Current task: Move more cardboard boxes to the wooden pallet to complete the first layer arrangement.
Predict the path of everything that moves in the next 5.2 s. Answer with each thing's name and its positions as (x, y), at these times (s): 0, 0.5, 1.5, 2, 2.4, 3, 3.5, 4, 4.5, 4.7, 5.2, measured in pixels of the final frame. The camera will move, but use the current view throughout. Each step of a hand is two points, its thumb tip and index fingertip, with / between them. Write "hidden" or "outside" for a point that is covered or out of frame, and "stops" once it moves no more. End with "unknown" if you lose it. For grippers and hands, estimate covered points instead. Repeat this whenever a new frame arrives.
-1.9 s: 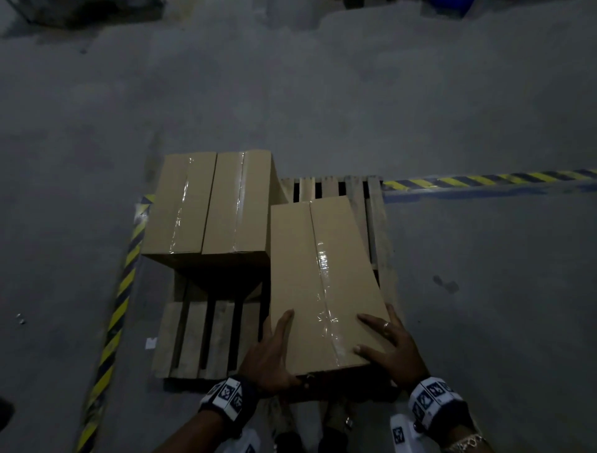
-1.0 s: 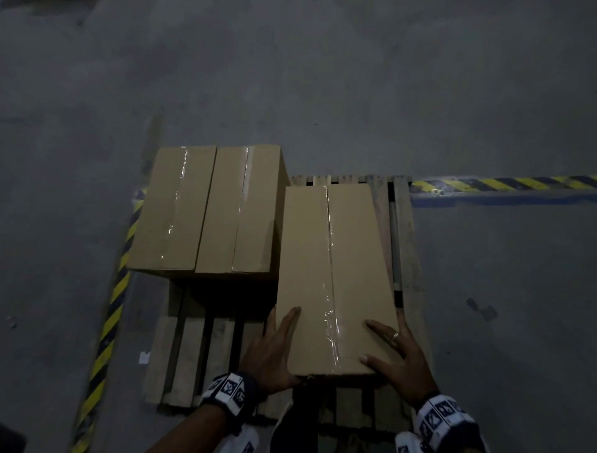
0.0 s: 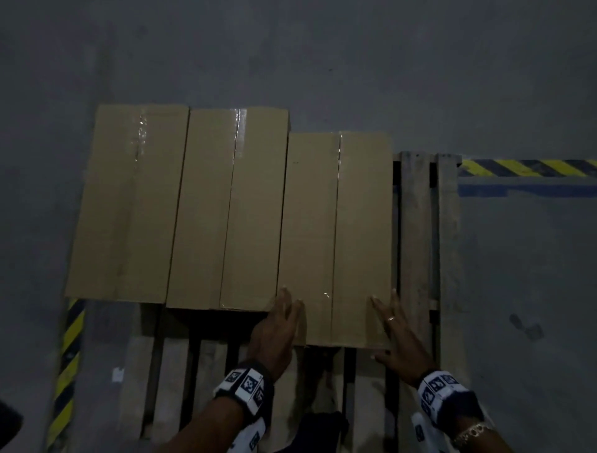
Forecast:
taped brown cardboard box: (336, 238) (336, 225) (341, 219) (345, 215) (337, 217) (327, 222) stops
left hand: (278, 358)/(296, 309) (285, 346)/(296, 285) (294, 338)/(305, 291) (292, 340)/(290, 284) (285, 335)/(285, 286) (295, 397)/(299, 360) outside unknown
right hand: (369, 357)/(372, 296) (379, 333)/(377, 295) (374, 325)/(396, 283) (374, 319)/(391, 273) (373, 318)/(387, 273) (391, 361)/(401, 326) outside outside unknown

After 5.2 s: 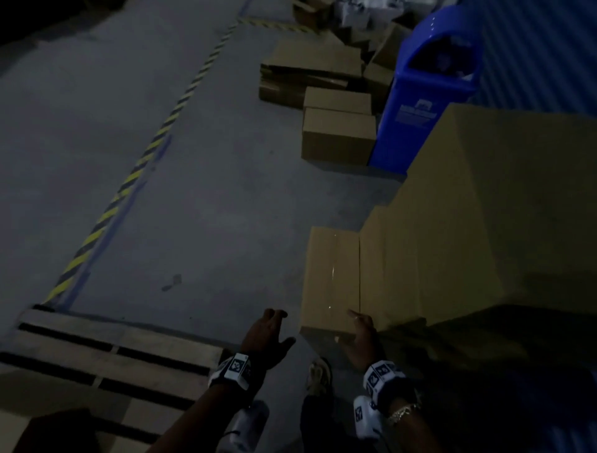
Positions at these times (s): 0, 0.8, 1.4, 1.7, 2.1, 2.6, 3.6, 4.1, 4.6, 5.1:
taped brown cardboard box: (331, 278) (331, 278) (333, 272) (326, 273) (328, 275) (303, 272) (81, 333) outside outside outside
left hand: (295, 336)/(285, 314) (308, 332)/(301, 321) (318, 316)/(305, 297) (310, 322)/(292, 293) (304, 325)/(298, 288) (308, 326)/(281, 292) (152, 452)/outside outside outside outside
right hand: (338, 340)/(346, 314) (337, 327)/(349, 317) (335, 325)/(350, 316) (334, 326)/(350, 314) (325, 321)/(345, 305) (330, 311)/(333, 288) (176, 357)/(137, 297) (18, 385)/outside outside outside

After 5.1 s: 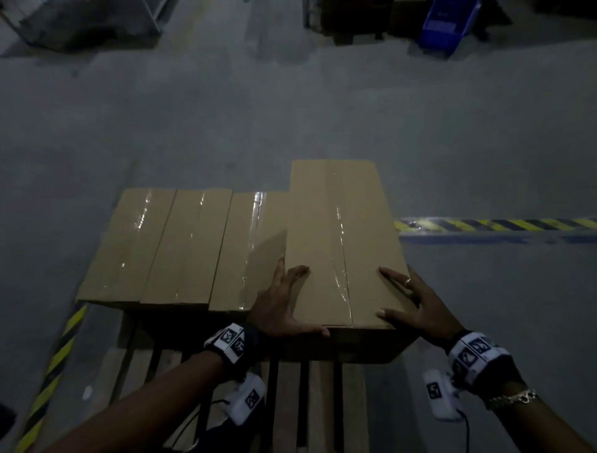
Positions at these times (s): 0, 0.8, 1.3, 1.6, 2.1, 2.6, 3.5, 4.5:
taped brown cardboard box: (341, 243) (321, 261) (322, 264) (321, 260) (322, 252) stops
left hand: (328, 335)/(308, 267) (296, 328)/(297, 289) (278, 346)/(291, 307) (281, 331)/(289, 293) (284, 321)/(290, 284) (281, 317)/(288, 285) (272, 317)/(264, 294) outside
right hand: (380, 314)/(381, 270) (339, 320)/(343, 289) (340, 342)/(342, 297) (345, 333)/(349, 302) (346, 322)/(348, 296) (346, 320)/(347, 295) (324, 321)/(331, 302) outside

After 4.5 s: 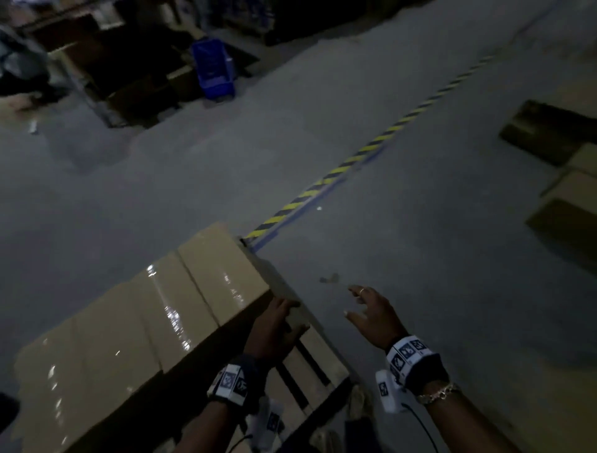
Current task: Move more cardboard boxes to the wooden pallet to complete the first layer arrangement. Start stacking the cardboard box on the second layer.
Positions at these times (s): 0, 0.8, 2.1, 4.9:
left hand: (309, 325)/(302, 308) outside unknown
right hand: (345, 313)/(348, 288) outside unknown

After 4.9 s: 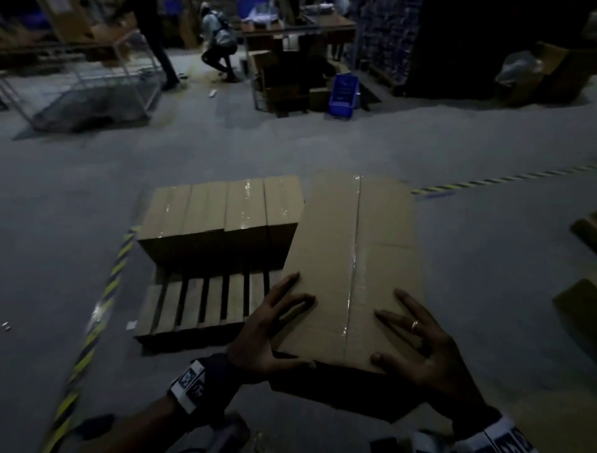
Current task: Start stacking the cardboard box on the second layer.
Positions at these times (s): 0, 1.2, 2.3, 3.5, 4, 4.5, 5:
taped brown cardboard box: (353, 271) (127, 241) (96, 217) (142, 282) (145, 283) (146, 277) (148, 273)
left hand: (315, 360)/(312, 289) (92, 291)/(85, 263) (62, 245)/(63, 228) (121, 325)/(123, 309) (120, 340)/(125, 308) (111, 333)/(124, 307) (105, 330)/(121, 308)
right hand: (376, 365)/(375, 315) (132, 269)/(135, 249) (94, 233)/(100, 221) (143, 314)/(151, 300) (150, 331)/(151, 301) (148, 324)/(152, 299) (156, 318)/(155, 297)

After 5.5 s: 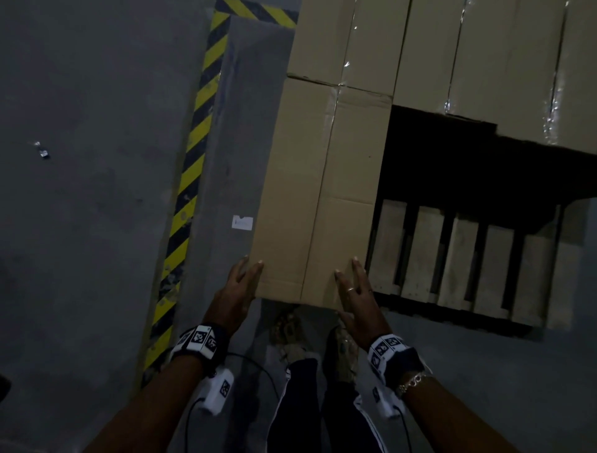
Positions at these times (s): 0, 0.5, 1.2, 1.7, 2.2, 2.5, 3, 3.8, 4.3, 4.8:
left hand: (247, 300)/(264, 264) (256, 303)/(267, 266) (249, 291)/(258, 264) (248, 297)/(256, 267) (266, 308)/(267, 278) (289, 300)/(288, 265) outside/(481, 377) unknown
right hand: (344, 311)/(338, 271) (350, 313)/(343, 274) (342, 308)/(332, 272) (341, 299)/(331, 277) (341, 317)/(345, 283) (364, 323)/(373, 287) (547, 443)/(564, 389) outside unknown

